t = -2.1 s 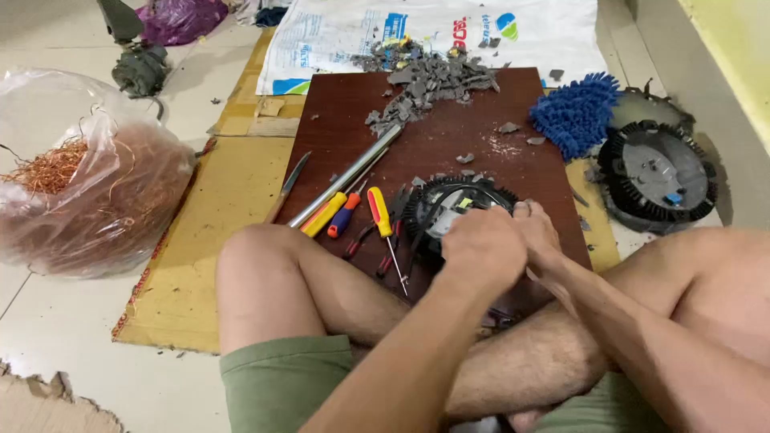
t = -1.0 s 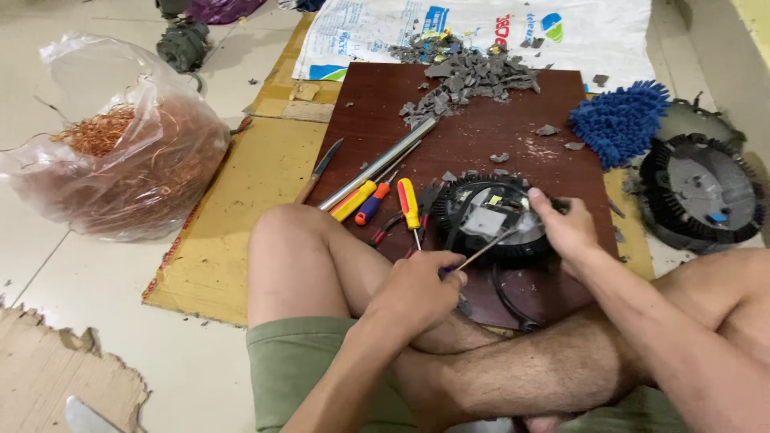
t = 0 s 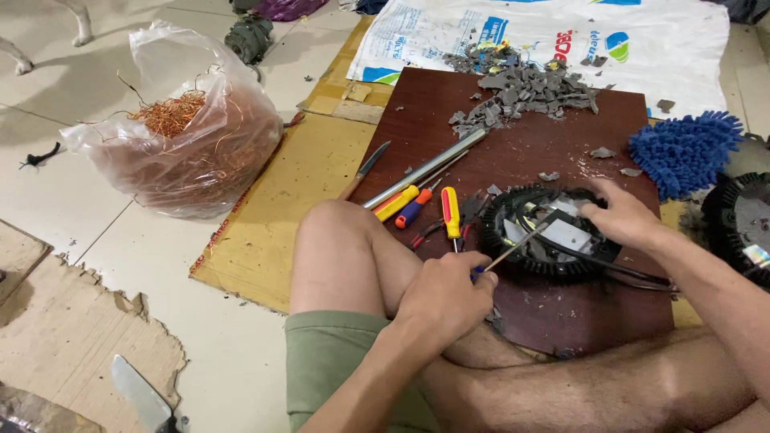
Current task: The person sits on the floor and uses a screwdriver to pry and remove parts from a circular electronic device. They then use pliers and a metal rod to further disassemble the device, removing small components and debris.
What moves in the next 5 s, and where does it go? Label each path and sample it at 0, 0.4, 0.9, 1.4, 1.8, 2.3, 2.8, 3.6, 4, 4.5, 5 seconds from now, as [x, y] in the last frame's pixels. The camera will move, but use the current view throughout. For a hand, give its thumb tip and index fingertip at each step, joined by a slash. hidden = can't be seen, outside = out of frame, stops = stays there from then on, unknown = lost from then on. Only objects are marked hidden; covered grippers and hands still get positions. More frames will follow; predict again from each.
round black finned device with cables: [547, 232] [548, 238] [555, 282] [556, 280] [559, 275] [558, 278] [553, 281] [568, 282] [543, 271] [553, 279] [562, 261]
flat screwdriver with dark blue handle: [498, 260] [501, 263] [515, 266] [537, 269] [550, 265] [525, 257] [534, 255] [551, 271] [560, 279] [533, 267] [467, 248]
left hand: [488, 277]/[492, 266] [493, 284]/[497, 275] [497, 293]/[507, 284] [513, 315]/[526, 286] [544, 286]/[547, 274] [500, 292]/[525, 266] [506, 282]/[520, 280] [543, 284]/[540, 284] [567, 293]/[561, 283] [531, 290]/[531, 275] [460, 264]/[465, 251]
right hand: [581, 207]/[589, 177] [587, 233]/[626, 231] [570, 236]/[566, 221] [582, 231]/[579, 220] [588, 236]/[588, 220] [586, 238]/[585, 222] [588, 213]/[582, 218] [583, 216]/[573, 217] [581, 222]/[573, 220] [562, 210]/[567, 217] [484, 293]/[509, 231]

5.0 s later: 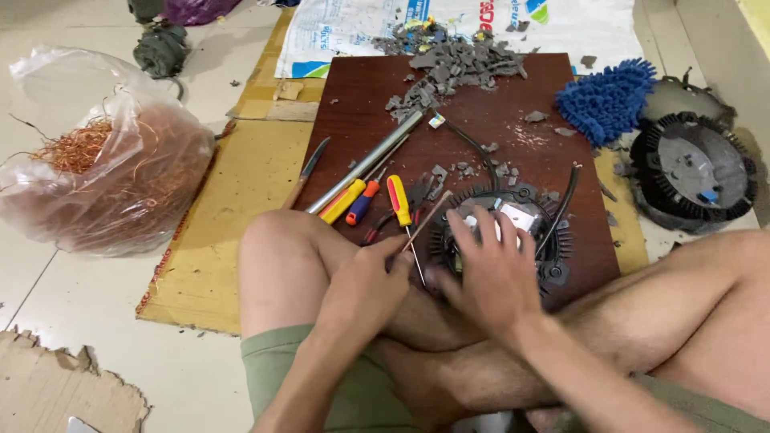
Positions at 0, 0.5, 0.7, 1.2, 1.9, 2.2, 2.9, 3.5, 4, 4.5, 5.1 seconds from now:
round black finned device with cables: [505, 235] [510, 211] [530, 205] [522, 209] [519, 216] [515, 213] [495, 194] [511, 209] [520, 222] [516, 229] [513, 222]
flat screwdriver with dark blue handle: [411, 239] [404, 281] [434, 272] [454, 244] [444, 242] [442, 232] [417, 219] [431, 218] [439, 238] [427, 233] [439, 244]
left hand: [405, 257]/[411, 241] [398, 306]/[403, 289] [430, 296]/[431, 275] [437, 270]/[447, 256] [426, 270]/[438, 266] [418, 253]/[426, 261] [392, 238]/[417, 228] [412, 239]/[432, 235] [421, 251]/[438, 238] [420, 252]/[433, 257] [425, 267]/[437, 254]
right hand: [439, 279]/[452, 214] [553, 256]/[484, 231] [555, 190]/[555, 179] [550, 197]/[574, 195] [536, 167]/[561, 174] [532, 141]/[561, 157] [486, 138]/[518, 131] [528, 151]/[537, 175] [555, 168]/[576, 173] [479, 195]/[477, 178] [491, 149]/[512, 142]

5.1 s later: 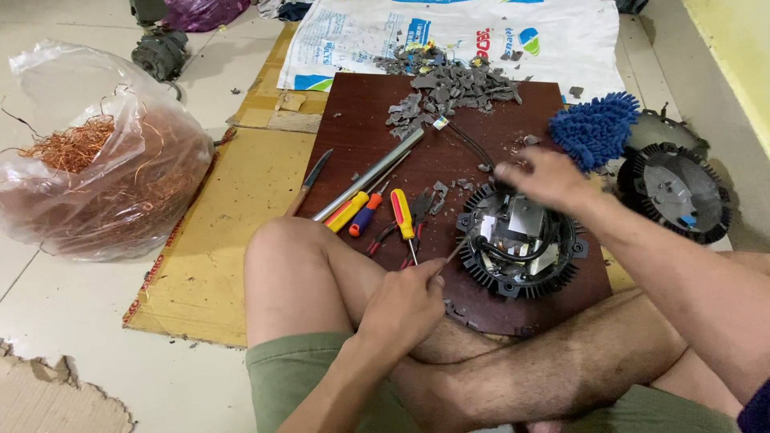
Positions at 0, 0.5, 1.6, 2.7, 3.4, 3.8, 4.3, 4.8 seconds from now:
round black finned device with cables: [517, 238] [514, 250] [502, 244] [499, 247] [508, 239] [511, 246] [513, 237] [511, 245]
flat screwdriver with dark blue handle: [450, 256] [456, 258] [448, 239] [439, 242] [447, 253] [447, 257] [451, 264] [445, 254]
left hand: [438, 278]/[447, 267] [438, 292]/[454, 287] [439, 248]/[445, 238] [439, 252]/[436, 248] [449, 273]/[444, 264] [449, 271]/[443, 261] [447, 290]/[444, 273] [433, 283]/[441, 278]
right hand: [497, 168]/[515, 163] [484, 193]/[508, 181] [497, 202]/[522, 171] [468, 202]/[481, 187] [542, 142]/[562, 138] [524, 233]/[579, 224] [537, 201]/[549, 196] [463, 196]/[480, 184]

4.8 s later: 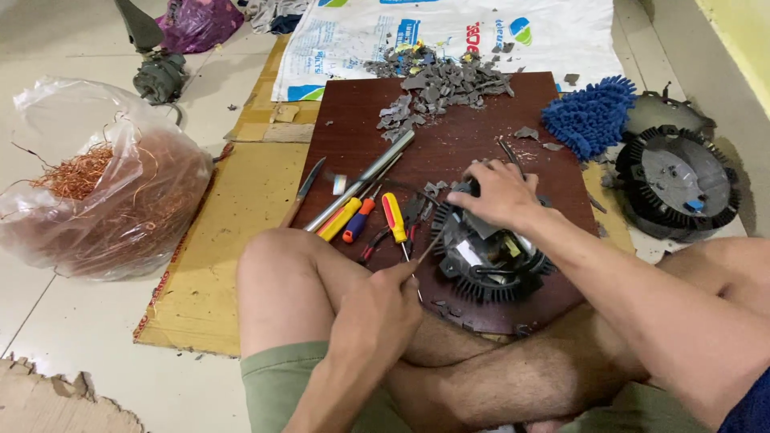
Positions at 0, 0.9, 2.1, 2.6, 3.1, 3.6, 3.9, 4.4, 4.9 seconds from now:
round black finned device with cables: [494, 243] [481, 255] [493, 249] [497, 242] [496, 237] [501, 242] [491, 241] [489, 240] [484, 241]
flat screwdriver with dark blue handle: [423, 256] [400, 266] [431, 259] [438, 246] [437, 234] [431, 248] [418, 261] [417, 261] [412, 260]
left hand: [412, 286]/[422, 280] [380, 289]/[389, 279] [422, 287]/[429, 265] [434, 260]/[435, 250] [427, 237]/[428, 249] [425, 256]/[419, 263] [414, 274]/[414, 269] [409, 272]/[415, 263] [396, 275]/[406, 273]
right hand: [446, 196]/[464, 183] [434, 208]/[463, 190] [463, 188]/[471, 193] [485, 181]/[486, 183] [492, 179]/[492, 180] [498, 180]/[502, 171] [479, 204]/[496, 187] [466, 181]/[487, 182] [484, 274]/[484, 248]

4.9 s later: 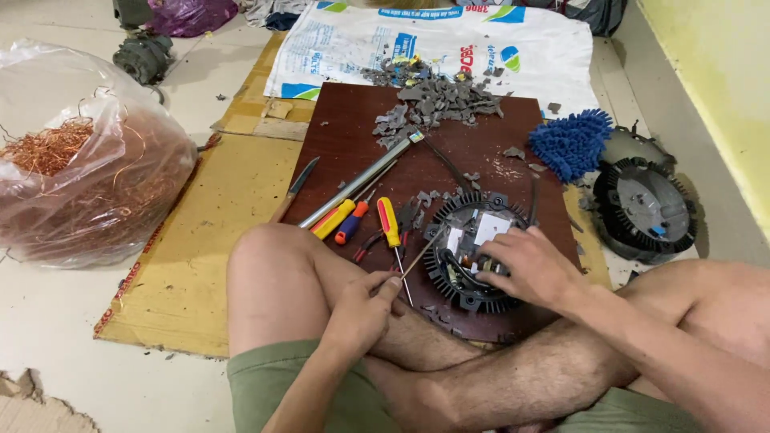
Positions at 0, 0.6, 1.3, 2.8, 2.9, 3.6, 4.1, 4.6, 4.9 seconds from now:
round black finned device with cables: [481, 250] [485, 251] [485, 250] [478, 273] [477, 273] [478, 268] [484, 259] [487, 268] [483, 269]
flat screwdriver with dark blue handle: [411, 265] [411, 268] [412, 269] [424, 265] [422, 267] [434, 261] [442, 257] [425, 247] [416, 241]
left hand: [397, 279]/[404, 278] [396, 279]/[402, 279] [399, 283]/[405, 281] [402, 285]/[412, 294] [407, 287]/[416, 280] [421, 257]/[428, 267] [432, 279]/[437, 265] [442, 250]/[440, 264] [404, 251]/[397, 260]
right hand: [478, 282]/[477, 257] [481, 282]/[468, 278] [484, 169]/[494, 161] [445, 214]/[454, 207] [444, 214]/[452, 208] [441, 209]/[447, 215] [468, 195]/[469, 204] [463, 200]/[467, 209] [470, 201]/[471, 215]

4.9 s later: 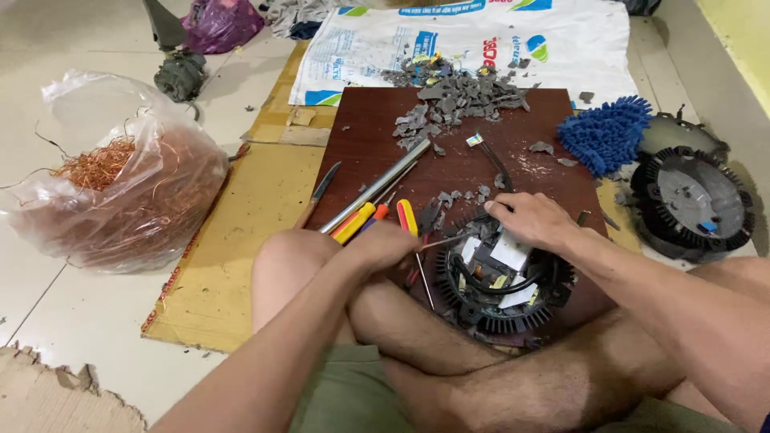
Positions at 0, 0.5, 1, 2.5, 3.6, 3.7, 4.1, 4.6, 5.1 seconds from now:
flat screwdriver with dark blue handle: [431, 245] [449, 248] [441, 255] [468, 257] [447, 258] [447, 256] [436, 248] [448, 259] [431, 265]
left hand: [418, 255]/[412, 264] [437, 264]/[424, 261] [436, 264]/[436, 260] [454, 296]/[461, 263] [432, 279]/[443, 268] [428, 278]/[442, 266] [423, 264]/[426, 263] [436, 285]/[441, 288] [407, 294]/[425, 293]
right hand: [487, 202]/[490, 216] [482, 201]/[488, 210] [485, 201]/[491, 212] [489, 198]/[502, 196] [477, 199]/[495, 201] [474, 211]/[488, 215] [453, 219]/[463, 223] [464, 213]/[466, 226] [461, 214]/[465, 215]

